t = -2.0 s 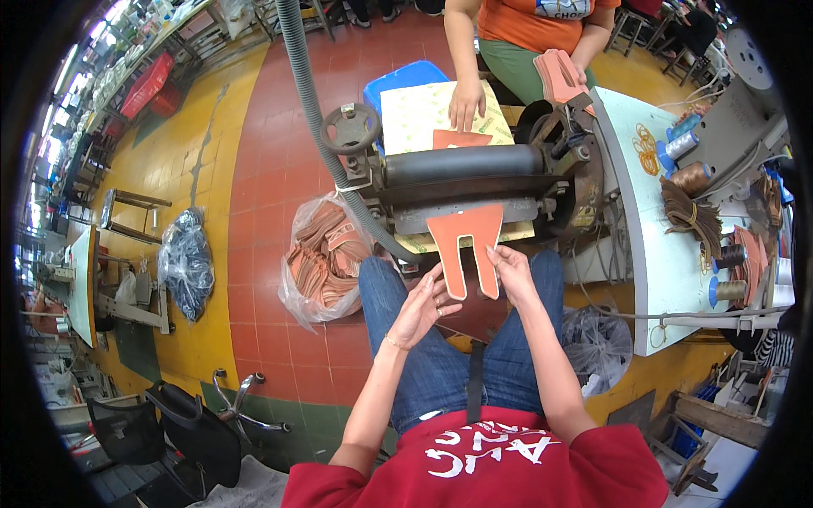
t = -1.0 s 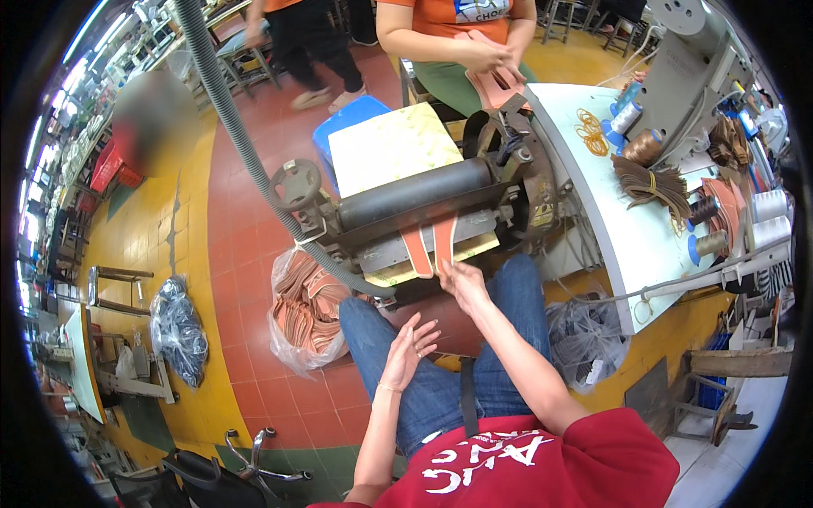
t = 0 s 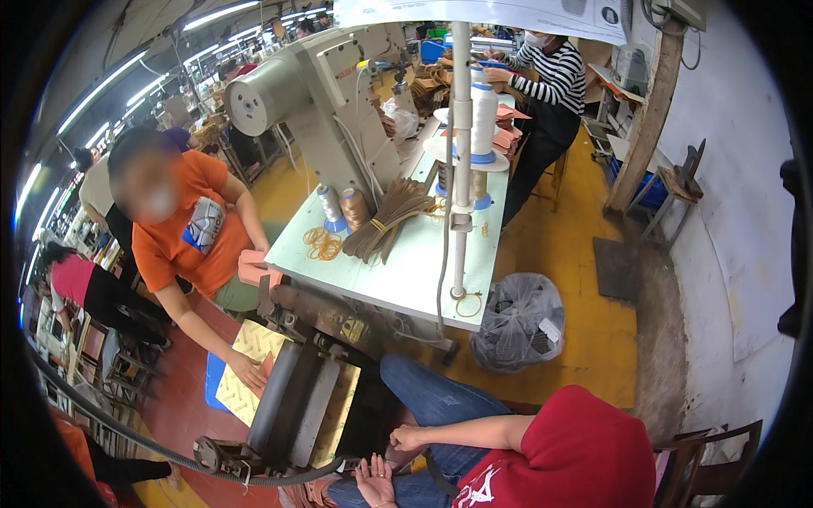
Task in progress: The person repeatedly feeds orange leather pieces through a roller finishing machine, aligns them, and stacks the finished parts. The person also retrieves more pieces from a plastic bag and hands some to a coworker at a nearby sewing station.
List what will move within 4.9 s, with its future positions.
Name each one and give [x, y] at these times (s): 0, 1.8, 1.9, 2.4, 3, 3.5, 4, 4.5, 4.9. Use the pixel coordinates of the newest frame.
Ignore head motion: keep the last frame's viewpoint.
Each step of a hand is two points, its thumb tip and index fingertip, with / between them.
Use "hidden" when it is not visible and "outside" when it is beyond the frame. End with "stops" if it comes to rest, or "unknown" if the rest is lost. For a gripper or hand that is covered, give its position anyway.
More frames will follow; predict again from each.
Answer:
left hand: [351, 468]/[360, 460] [370, 428]/[374, 433] [375, 427]/[379, 433] [383, 430]/[384, 437] [405, 441]/[396, 440] outside/[359, 506] outside outside outside
right hand: [396, 451]/[394, 445] [377, 456]/[375, 453] [377, 456]/[374, 453] [379, 456]/[376, 452] [407, 437]/[398, 436] [434, 426]/[434, 421] [451, 412]/[460, 402] [458, 406]/[463, 404] [464, 402]/[468, 399]

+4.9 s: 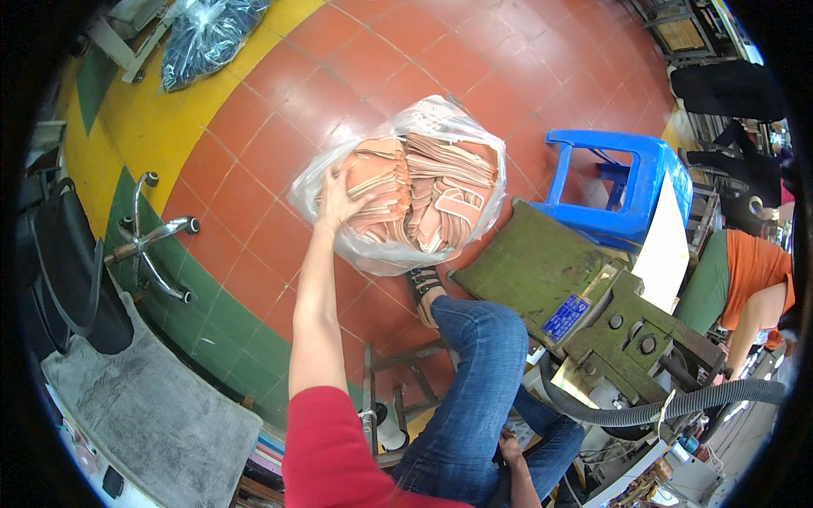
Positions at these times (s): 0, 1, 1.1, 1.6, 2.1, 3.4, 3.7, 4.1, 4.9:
stack of short orange leather pieces: [375, 178] [379, 186] [387, 192] [383, 186] [360, 183] outside outside [543, 500] [558, 479]
stack of long orange leather pieces: hidden hidden hidden hidden [370, 214] outside outside [495, 499] [496, 489]
left hand: [371, 193]/[345, 166] [384, 201]/[357, 184] [392, 218]/[363, 195] [396, 198]/[364, 178] [353, 183]/[353, 182] outside outside outside/[557, 500] [551, 477]/[575, 458]
right hand: [493, 432]/[490, 428] [493, 432]/[493, 430] [493, 430]/[492, 429] [491, 430]/[489, 428] [489, 428]/[488, 425] outside outside [522, 499]/[524, 478] [515, 499]/[527, 490]

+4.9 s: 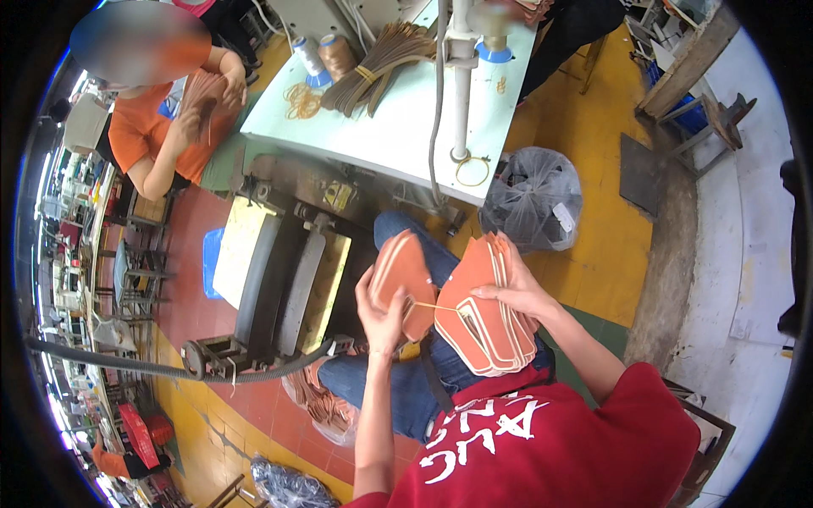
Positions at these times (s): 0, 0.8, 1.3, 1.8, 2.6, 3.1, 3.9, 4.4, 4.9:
stack of short orange leather pieces: [403, 282] [335, 298] [320, 366] [369, 346] [376, 308] [401, 361] [362, 347] [360, 350] [339, 372]
stack of long orange leather pieces: [485, 305] [465, 324] [579, 162] [480, 78] stops
short notched orange leather piece: hidden hidden hidden hidden hidden hidden hidden [311, 365] [320, 309]
left hand: [404, 292]/[376, 271] [304, 332]/[309, 305] [292, 393]/[295, 366] [356, 360]/[314, 355] [415, 391]/[360, 376] [379, 382]/[407, 337] [370, 372]/[365, 341] [366, 374]/[364, 343] [335, 391]/[336, 363]
right hand: [476, 293]/[500, 236] [470, 311]/[491, 246] [599, 135]/[608, 83] [534, 91]/[554, 76] [404, 294]/[370, 270] [404, 364]/[350, 325] [356, 341]/[341, 310] [359, 340]/[351, 325] [343, 287]/[343, 290]

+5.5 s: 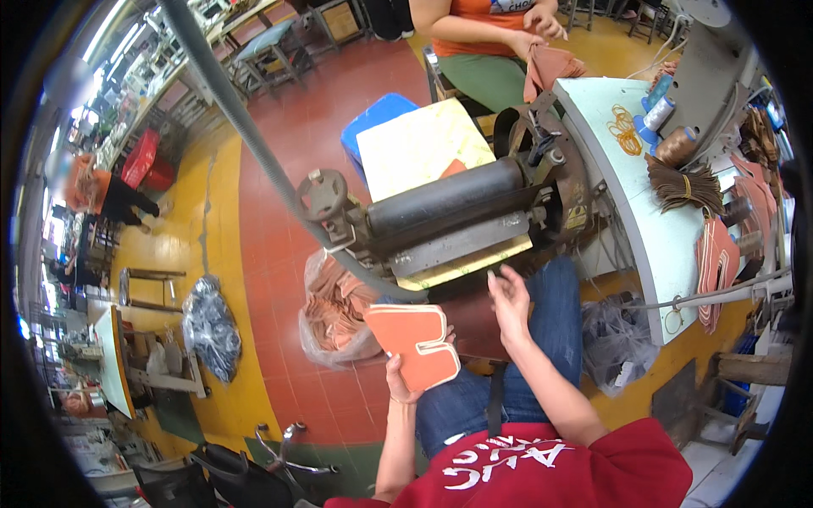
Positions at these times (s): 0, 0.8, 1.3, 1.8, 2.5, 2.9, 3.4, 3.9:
stack of short orange leather pieces: [413, 343] [449, 329] [430, 324] [426, 330] [440, 356] [458, 340] [415, 346] [425, 349]
short notched orange leather piece: hidden [454, 330] [468, 277] [520, 292] [451, 171] [451, 171] [451, 171] hidden
short notched orange leather piece: hidden hidden hidden hidden hidden [462, 343] [492, 264] [473, 234]
left hand: [397, 355]/[417, 328] [424, 331]/[439, 314] [414, 325]/[429, 311] [407, 334]/[423, 318] [418, 359]/[435, 344] [437, 341]/[451, 331] [387, 345]/[408, 328] [399, 349]/[418, 334]
right hand: [491, 273]/[492, 268] [468, 318]/[481, 306] [484, 283]/[478, 286] [535, 315]/[525, 317] [498, 259]/[497, 254] [479, 335]/[484, 306] [506, 269]/[503, 270] [485, 252]/[492, 238]

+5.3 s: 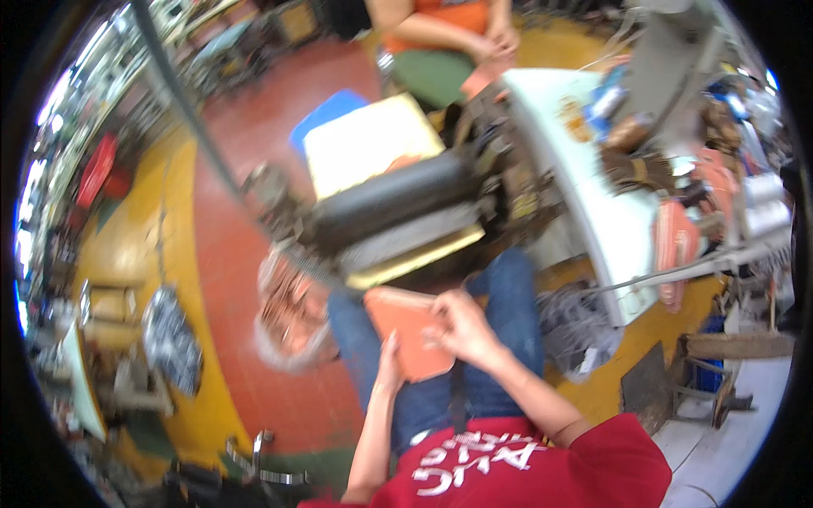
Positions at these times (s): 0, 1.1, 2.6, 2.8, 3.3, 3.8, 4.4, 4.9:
stack of short orange leather pieces: [409, 333] [369, 340] [409, 326] [410, 328] [405, 321] [372, 332] [402, 325] [404, 332]
short notched orange leather piece: [417, 333] [422, 244] [387, 166] [387, 166] [387, 166] [387, 166] hidden hidden
short notched orange leather piece: hidden hidden [407, 327] [404, 328] [396, 320] [414, 238] [384, 166] [384, 166]
left hand: [391, 333]/[404, 322] [344, 343]/[362, 325] [377, 325]/[397, 310] [382, 327]/[404, 315] [383, 322]/[399, 309] [357, 336]/[367, 318] [386, 329]/[396, 315] [383, 331]/[399, 318]
right hand: [425, 332]/[437, 312] [436, 244]/[428, 243] [419, 326]/[425, 295] [423, 326]/[434, 303] [432, 313]/[434, 305] [445, 243]/[440, 245] [416, 317]/[420, 291] [425, 322]/[436, 310]

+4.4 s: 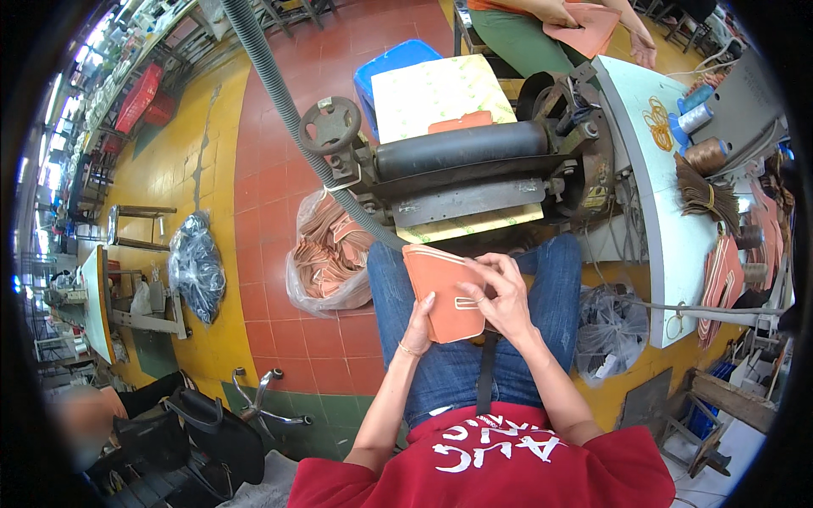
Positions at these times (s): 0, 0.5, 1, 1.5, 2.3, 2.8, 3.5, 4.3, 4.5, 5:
stack of short orange leather pieces: [445, 292] [445, 299] [405, 298] [431, 300] [442, 298] [440, 300] [430, 298] [419, 302] [425, 304] [427, 296]
short notched orange leather piece: [448, 295] [452, 303] [482, 208] [480, 197] [460, 123] [460, 123] [460, 123] hidden hidden hidden
short notched orange leather piece: hidden hidden hidden hidden [448, 293] [460, 275] [472, 252] [473, 195] stops
short notched orange leather piece: hidden hidden hidden hidden hidden hidden hidden [434, 300] [441, 302] [458, 299]
left hand: [429, 294]/[440, 280] [425, 294]/[442, 283] [382, 298]/[400, 280] [409, 298]/[427, 285] [412, 290]/[437, 278] [410, 297]/[433, 284] [420, 308]/[425, 288] [411, 314]/[417, 295] [417, 315]/[420, 294] [432, 309]/[429, 286]
right hand: [465, 289]/[474, 262] [472, 295]/[486, 285] [512, 204]/[504, 210] [542, 203]/[509, 212] [468, 300]/[480, 288] [464, 304]/[458, 294] [493, 269]/[486, 270] [502, 215]/[498, 220] [535, 197]/[490, 206] [469, 293]/[474, 277]

